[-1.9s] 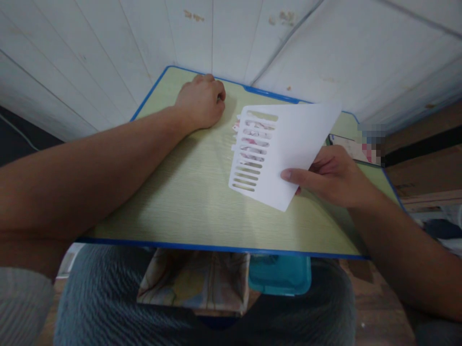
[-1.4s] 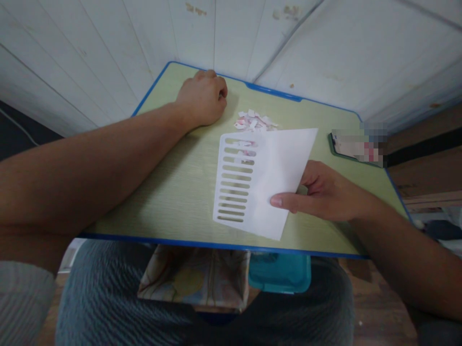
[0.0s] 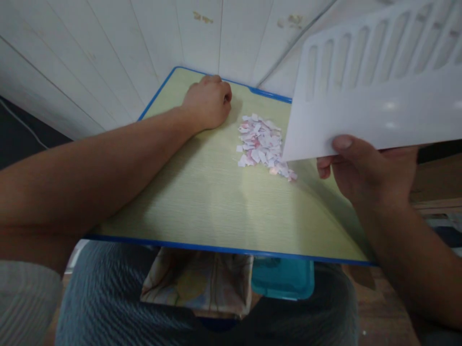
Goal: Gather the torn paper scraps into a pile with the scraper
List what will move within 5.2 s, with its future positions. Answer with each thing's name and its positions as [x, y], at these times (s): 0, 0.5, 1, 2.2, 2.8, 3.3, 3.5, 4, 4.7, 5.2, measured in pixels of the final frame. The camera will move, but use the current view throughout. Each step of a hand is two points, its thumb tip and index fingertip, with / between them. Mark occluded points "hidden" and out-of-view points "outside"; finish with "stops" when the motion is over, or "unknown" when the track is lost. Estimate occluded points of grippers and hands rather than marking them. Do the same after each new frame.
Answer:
white slotted plastic scraper: [375, 91] [363, 107] [352, 112] [325, 135] [329, 131] [340, 129] [355, 116] [342, 123] [344, 120] [339, 126]
left hand: [229, 104]/[234, 104] [232, 106]/[236, 102] [232, 105]/[234, 102] [237, 102]/[233, 104] [234, 100]/[233, 105] [234, 103]/[233, 103] [236, 104]/[237, 103] [238, 103]/[236, 103] stops
right hand: [320, 141]/[331, 149] [305, 142]/[316, 160] [297, 143]/[302, 166] [283, 176]/[298, 194] [284, 171]/[299, 190] [290, 168]/[310, 184] [292, 160]/[311, 180] [288, 165]/[307, 179] [286, 168]/[306, 186] [286, 168]/[307, 185]

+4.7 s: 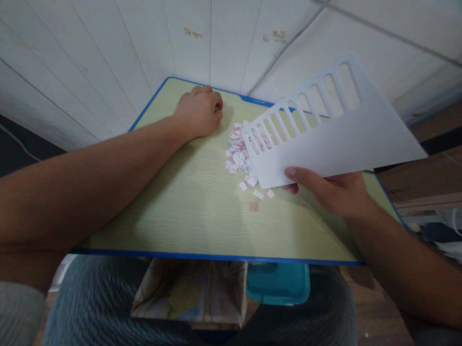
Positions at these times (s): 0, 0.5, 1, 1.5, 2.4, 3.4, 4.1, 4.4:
white slotted plastic scraper: [326, 128] [323, 133] [323, 135] [344, 157] [315, 175] [305, 170] [302, 166] [302, 166]
left hand: [233, 111]/[228, 110] [232, 112]/[227, 113] [224, 112]/[224, 111] [217, 112]/[220, 108] [196, 138]/[201, 135] [199, 139]/[204, 136] [204, 134]/[210, 132] [224, 149]/[223, 125]
right hand: [277, 174]/[296, 191] [277, 173]/[297, 189] [285, 174]/[300, 186] [298, 173]/[298, 188] [285, 188]/[285, 217] [276, 192]/[268, 214] [274, 188]/[267, 202] [274, 187]/[266, 203]

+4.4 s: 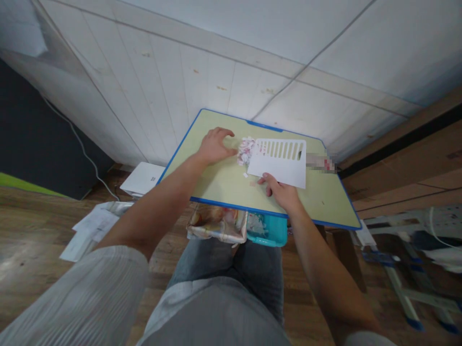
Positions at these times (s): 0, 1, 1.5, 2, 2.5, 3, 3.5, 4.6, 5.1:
white slotted plastic scraper: [279, 161] [277, 164] [295, 179] [303, 188] [303, 188] [301, 169] [309, 172] [295, 178] [293, 181]
left hand: [234, 153]/[234, 138] [234, 142]/[234, 137] [220, 161]/[220, 150] [218, 167]/[215, 159] stops
right hand: [262, 172]/[260, 186] [262, 178]/[261, 193] [279, 193]/[282, 205] [289, 198]/[291, 209] [290, 200]/[295, 209] [283, 180]/[283, 194] [288, 180]/[287, 189] [285, 191]/[289, 191] [286, 194]/[289, 195]

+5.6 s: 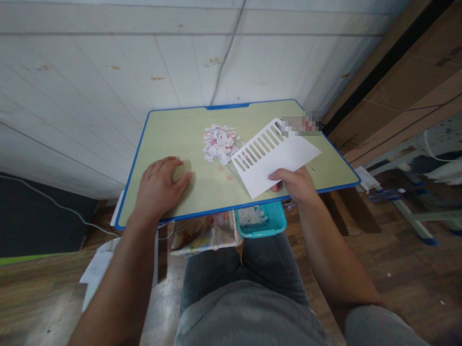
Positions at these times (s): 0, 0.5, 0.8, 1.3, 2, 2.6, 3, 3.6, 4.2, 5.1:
white slotted plastic scraper: [274, 158] [301, 140] [287, 141] [270, 137] [266, 145] [259, 158] [264, 159] [254, 169] [267, 159] [258, 163]
right hand: [269, 176]/[272, 175] [279, 152]/[282, 157] [270, 157]/[272, 162] [255, 156]/[255, 167] [255, 163]/[255, 177] [252, 178]/[257, 193] [255, 181]/[257, 191] [249, 192]/[255, 204] [258, 179]/[261, 186] [251, 186]/[254, 198]

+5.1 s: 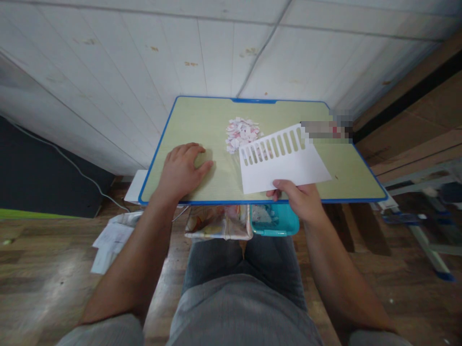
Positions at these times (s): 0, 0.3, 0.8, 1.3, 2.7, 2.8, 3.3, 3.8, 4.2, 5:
white slotted plastic scraper: [282, 161] [277, 165] [278, 163] [285, 155] [276, 163] [276, 164] [276, 163] [300, 147] [278, 141] [275, 150]
right hand: [271, 183]/[271, 195] [268, 186]/[270, 198] [266, 186]/[273, 200] [272, 176]/[273, 191] [267, 183]/[270, 197] [266, 185]/[269, 197] [266, 185]/[270, 199] [281, 163]/[277, 173] [265, 158]/[261, 170] [264, 167]/[268, 185]

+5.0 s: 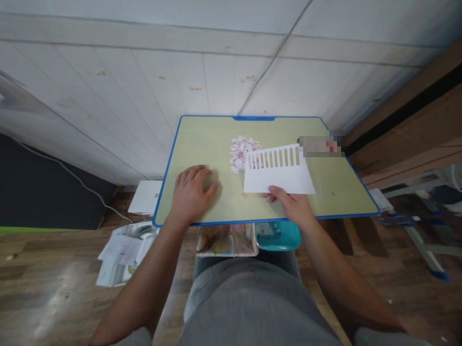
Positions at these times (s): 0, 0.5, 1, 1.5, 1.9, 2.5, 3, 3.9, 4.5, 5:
white slotted plastic scraper: [278, 171] [285, 179] [279, 182] [279, 183] [279, 182] [277, 184] [275, 185] [289, 179] [300, 153] [305, 156]
left hand: [214, 182]/[212, 174] [215, 182]/[213, 173] [216, 185]/[214, 169] [216, 187]/[215, 171] [216, 187]/[216, 172] [216, 186]/[215, 173] [217, 186]/[215, 173] [217, 186]/[215, 173] [215, 159]/[214, 152] [214, 150]/[215, 144]
right hand: [268, 187]/[272, 203] [275, 196]/[273, 208] [272, 200]/[272, 210] [272, 201]/[270, 213] [273, 199]/[270, 212] [270, 203]/[268, 214] [268, 205]/[266, 214] [279, 196]/[277, 208] [285, 168]/[284, 176] [289, 171]/[288, 182]

